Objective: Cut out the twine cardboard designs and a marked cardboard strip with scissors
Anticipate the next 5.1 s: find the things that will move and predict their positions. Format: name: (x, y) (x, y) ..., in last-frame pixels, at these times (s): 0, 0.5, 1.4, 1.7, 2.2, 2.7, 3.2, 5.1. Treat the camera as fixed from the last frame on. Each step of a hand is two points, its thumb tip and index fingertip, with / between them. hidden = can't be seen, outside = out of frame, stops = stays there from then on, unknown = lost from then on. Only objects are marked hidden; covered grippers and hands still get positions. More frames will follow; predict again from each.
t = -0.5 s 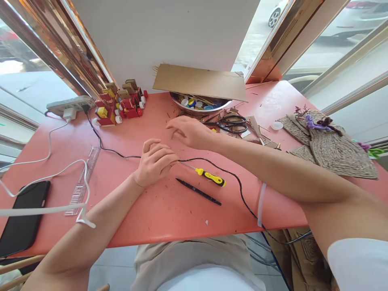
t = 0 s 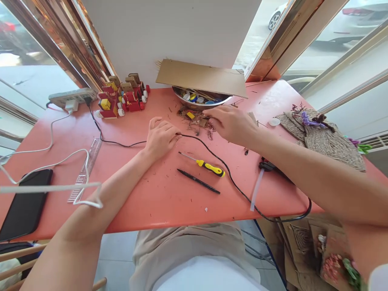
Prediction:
yellow and black screwdriver: (207, 166) (193, 161) (233, 145) (233, 145) (233, 145) (229, 144) (225, 143) hidden
small brown cardboard piece: hidden hidden hidden (253, 122) (217, 127) (157, 114) (162, 112) (165, 113)
left hand: (177, 133)/(180, 136) (178, 112)/(177, 112) (159, 113)/(158, 111) (160, 112)/(161, 110) (218, 129)/(218, 132) (157, 120)/(160, 114) (160, 116)/(163, 111) (161, 138)/(166, 135)
right hand: (208, 118)/(197, 115) (204, 168)/(189, 161) (246, 135)/(243, 132) (244, 125)/(243, 122) (215, 137)/(214, 123) (212, 153)/(199, 143) (224, 136)/(213, 137) (204, 131)/(198, 134)

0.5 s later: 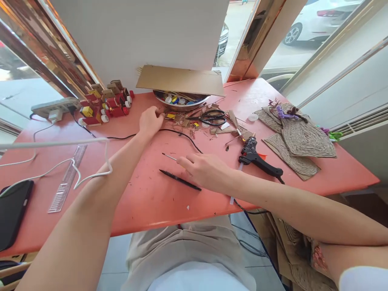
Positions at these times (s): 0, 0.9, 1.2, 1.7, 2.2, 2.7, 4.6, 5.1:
yellow and black screwdriver: (177, 160) (215, 142) (215, 142) (215, 142) (211, 141) (207, 141) hidden (213, 138)
black pen: (180, 179) (180, 179) (180, 179) (180, 179) (180, 179) (180, 179) (180, 179) (186, 166)
small brown cardboard piece: hidden hidden (234, 119) (193, 125) (141, 118) (146, 115) stops
left hand: (161, 115)/(162, 115) (143, 117)/(142, 114) (145, 116)/(145, 113) (194, 127)/(196, 130) (142, 123)/(145, 117) (144, 120)/(147, 114) (145, 141)/(151, 137) (161, 154)/(158, 137)
right hand: (187, 167)/(173, 161) (229, 132)/(227, 129) (226, 122)/(225, 120) (191, 134)/(190, 121) (192, 151)/(180, 142) (205, 134)/(197, 136) (186, 130)/(182, 134) (191, 167)/(193, 169)

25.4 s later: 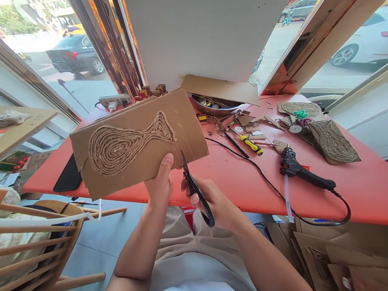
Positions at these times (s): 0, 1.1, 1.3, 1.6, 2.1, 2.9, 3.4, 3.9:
black-handled scissors: (192, 183) (198, 188) (196, 186) (196, 186) (193, 187) (193, 185) (198, 186) (203, 183)
cardboard sheet with twine goblet design: (139, 144) (145, 143) (145, 142) (149, 144) (147, 146) (146, 150) (152, 154) (155, 156)
left hand: (172, 148)/(159, 145) (187, 155)/(172, 161) (184, 155)/(171, 158) (182, 162)/(169, 159) (181, 160)/(169, 184) (184, 165)/(165, 186) (187, 173)/(168, 192) (191, 178)/(172, 195)
right hand: (179, 191)/(183, 195) (185, 185)/(195, 198) (181, 184)/(197, 199) (179, 183)/(194, 197) (189, 192)/(188, 197) (187, 189)/(189, 200) (182, 190)/(196, 205) (197, 186)/(197, 201)

